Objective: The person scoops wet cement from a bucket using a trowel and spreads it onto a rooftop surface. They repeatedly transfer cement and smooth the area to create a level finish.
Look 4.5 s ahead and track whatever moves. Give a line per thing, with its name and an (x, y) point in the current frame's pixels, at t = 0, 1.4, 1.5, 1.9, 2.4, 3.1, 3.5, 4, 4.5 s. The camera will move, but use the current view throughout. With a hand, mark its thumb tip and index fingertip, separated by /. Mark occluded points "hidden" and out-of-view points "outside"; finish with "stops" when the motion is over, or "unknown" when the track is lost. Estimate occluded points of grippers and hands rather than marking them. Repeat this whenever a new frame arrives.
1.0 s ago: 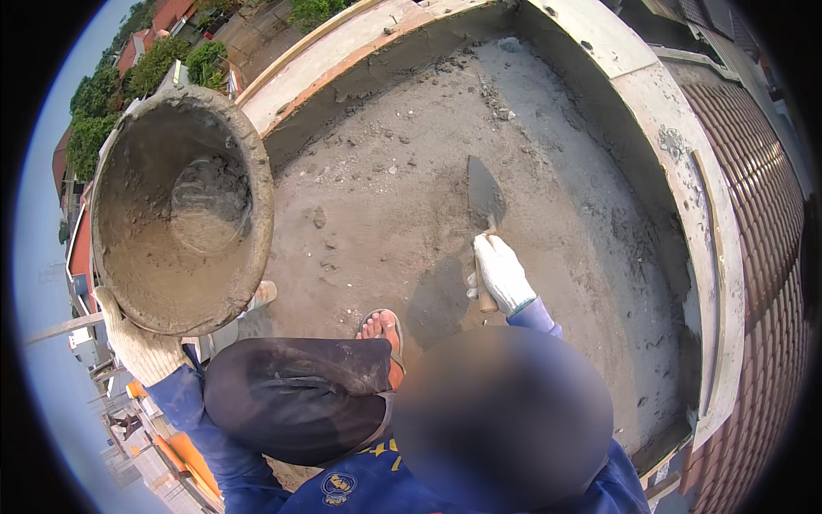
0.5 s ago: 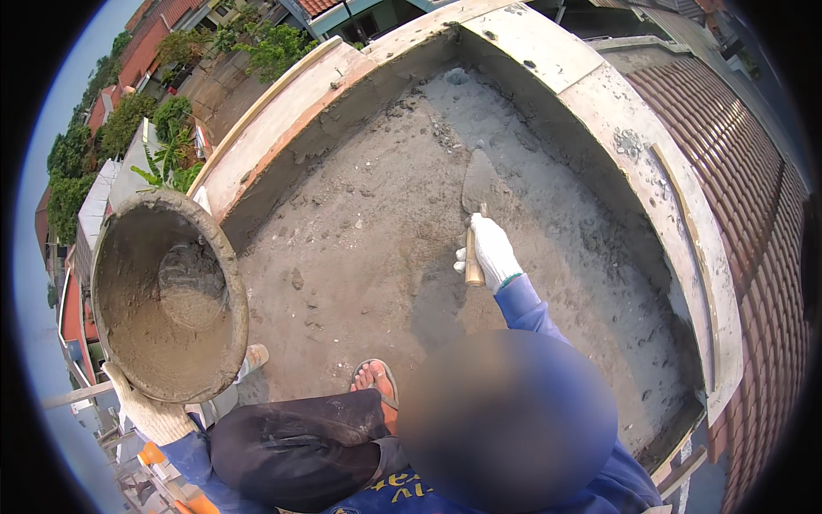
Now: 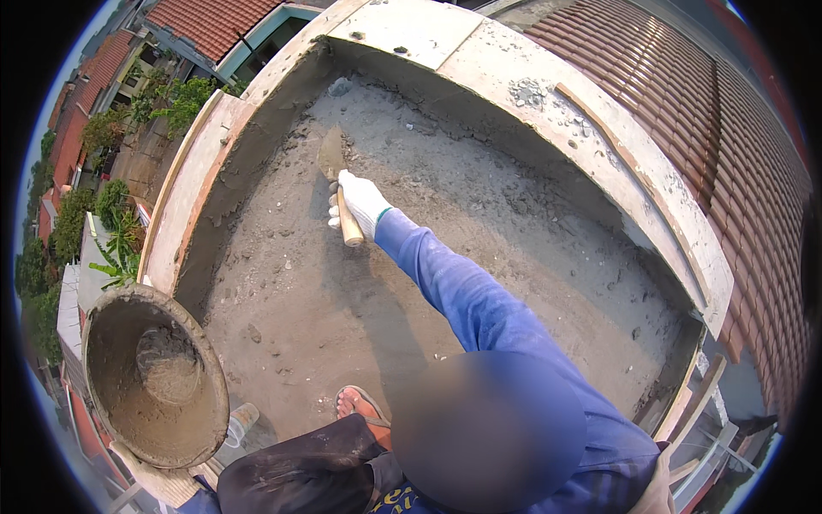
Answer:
cement-coated round bucket: hidden (172, 315) (170, 320) (174, 313) (175, 320) (184, 308) (185, 310) (214, 325) (264, 311)
metal trowel with wooden handle: (334, 163) (606, 225) (614, 230) (579, 236) (552, 214) (616, 228) (591, 235) (615, 242) (640, 263)
right hand: (342, 174)/(333, 192) (598, 244)/(605, 246) (606, 251)/(614, 253) (591, 283)/(596, 276) (560, 255)/(569, 251) (612, 260)/(616, 258) (595, 280)/(597, 279) (620, 282)/(625, 276) (643, 284)/(648, 278)

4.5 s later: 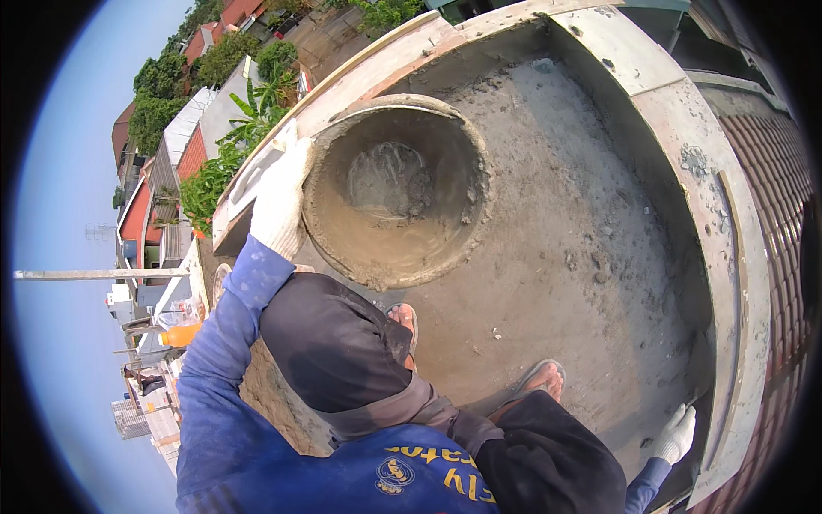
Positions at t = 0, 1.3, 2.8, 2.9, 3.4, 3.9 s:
cement-coated round bucket: (396, 193) (487, 212) (450, 184) (451, 184) (449, 184) (426, 180)
metal trowel with wooden handle: (695, 388) (509, 191) (659, 319) (674, 315) (691, 317) (647, 383)
left hand: (303, 146)/(311, 132) (467, 169)/(471, 159) (392, 131)/(407, 128) (390, 133)/(404, 130) (393, 134)/(406, 132) (361, 145)/(373, 149)
right hand: (684, 408)/(691, 408) (522, 243)/(527, 239) (639, 366)/(648, 366) (653, 357)/(665, 356) (668, 337)/(671, 340) (624, 418)/(632, 415)

